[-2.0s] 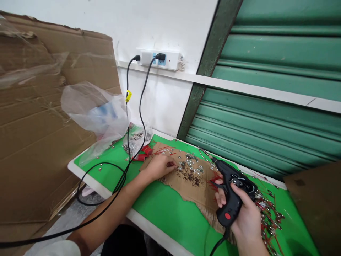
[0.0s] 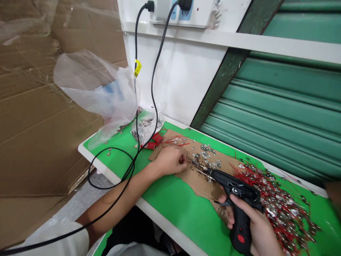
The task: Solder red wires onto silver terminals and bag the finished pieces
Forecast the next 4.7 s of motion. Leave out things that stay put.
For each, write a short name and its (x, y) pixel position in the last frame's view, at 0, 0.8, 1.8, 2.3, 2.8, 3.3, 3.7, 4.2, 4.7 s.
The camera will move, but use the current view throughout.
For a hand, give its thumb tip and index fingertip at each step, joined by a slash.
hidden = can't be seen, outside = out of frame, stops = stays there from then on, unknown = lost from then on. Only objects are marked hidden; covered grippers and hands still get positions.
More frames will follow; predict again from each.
right hand: (230, 195)/(221, 199) (230, 193)/(218, 195) (227, 194)/(219, 199) (228, 194)/(218, 195) (228, 193)/(219, 195) (229, 193)/(218, 192) (230, 194)/(220, 192) (230, 194)/(221, 193) (229, 193)/(218, 192)

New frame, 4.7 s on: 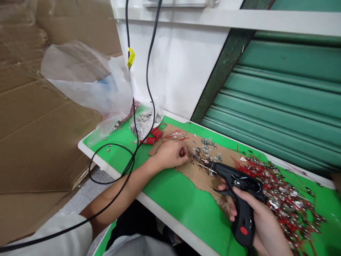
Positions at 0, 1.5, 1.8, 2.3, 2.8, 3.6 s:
black soldering gun: (241, 189) outside outside (323, 213) (240, 175) (224, 154)
red wire with silver terminal: (186, 153) (191, 156) (244, 181) hidden hidden hidden
left hand: (186, 156)/(185, 156) (193, 159)/(192, 160) (245, 187)/(246, 187) (223, 186)/(219, 179) (234, 187)/(222, 195) (214, 171)/(210, 166)
right hand: (230, 185)/(219, 185) outside outside outside/(311, 208) (246, 177)/(236, 185) (293, 242)/(285, 228)

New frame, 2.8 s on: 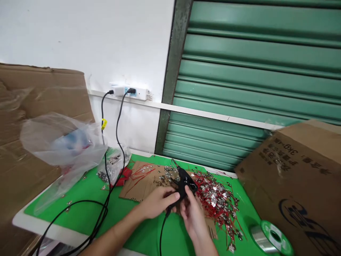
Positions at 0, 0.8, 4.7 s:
black soldering gun: (183, 185) (175, 174) hidden
large clear plastic bag of wired terminals: (64, 151) (64, 151) (208, 174)
left hand: (180, 194)/(178, 205) (170, 188)/(169, 186) (195, 76)/(179, 98)
right hand: (185, 185)/(185, 194) (214, 216)/(212, 210) (204, 194)/(218, 188)

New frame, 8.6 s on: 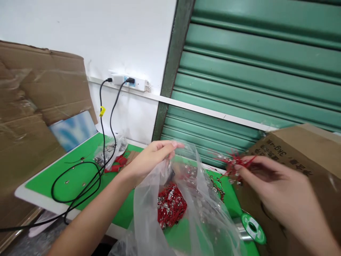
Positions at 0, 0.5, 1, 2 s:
large clear plastic bag of wired terminals: (176, 205) (168, 205) (158, 203) (172, 210)
left hand: (179, 143)/(184, 150) (177, 142)/(180, 144) (157, 146)/(163, 146) (175, 147)/(180, 146)

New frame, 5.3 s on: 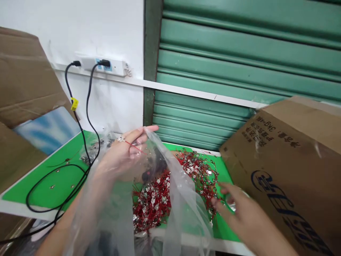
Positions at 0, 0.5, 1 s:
right hand: (214, 198)/(214, 186) (201, 196)/(208, 186) (203, 187)/(206, 178)

